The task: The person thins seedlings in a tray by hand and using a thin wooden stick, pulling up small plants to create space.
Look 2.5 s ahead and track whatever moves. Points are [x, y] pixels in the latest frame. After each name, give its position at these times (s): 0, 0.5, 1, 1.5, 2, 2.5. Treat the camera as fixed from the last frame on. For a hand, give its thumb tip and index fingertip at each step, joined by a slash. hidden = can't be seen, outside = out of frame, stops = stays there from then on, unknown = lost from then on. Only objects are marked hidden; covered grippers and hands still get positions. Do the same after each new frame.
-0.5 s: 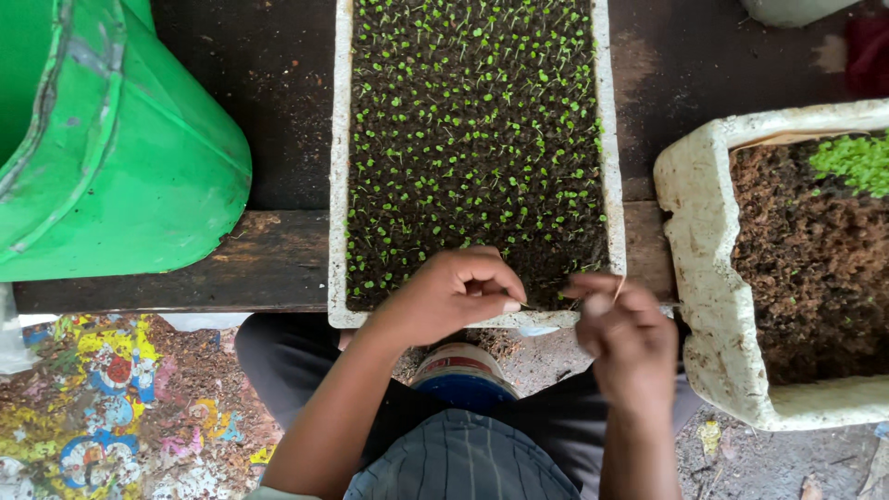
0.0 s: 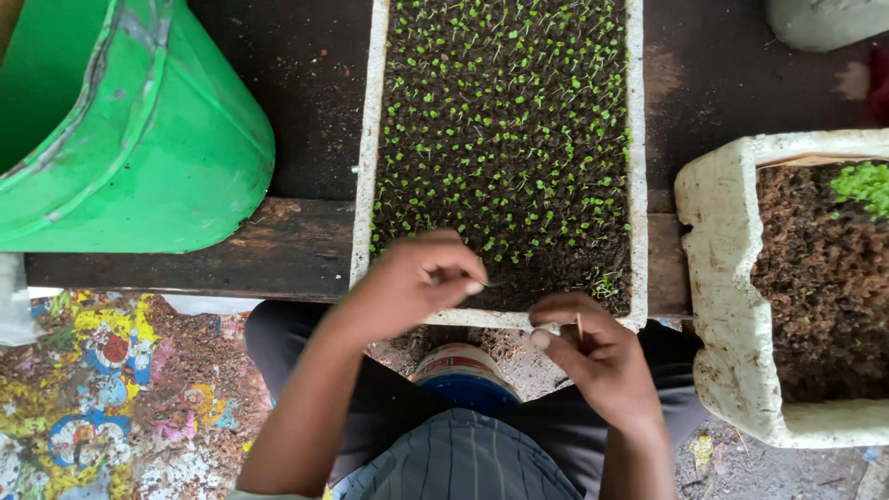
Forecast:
thin wooden stick: [579, 328] [523, 282] [511, 273] [515, 271] [510, 276] [565, 295]
left hand: [476, 288]/[484, 289] [460, 291]/[472, 299] [460, 272]/[469, 280] [463, 275]/[469, 284] [455, 352]/[460, 361] outside/[879, 493]
right hand: [542, 335]/[535, 324] [566, 273]/[543, 257] [522, 270]/[509, 263] [529, 265]/[516, 258] [517, 276]/[505, 268] [587, 295]/[578, 296]

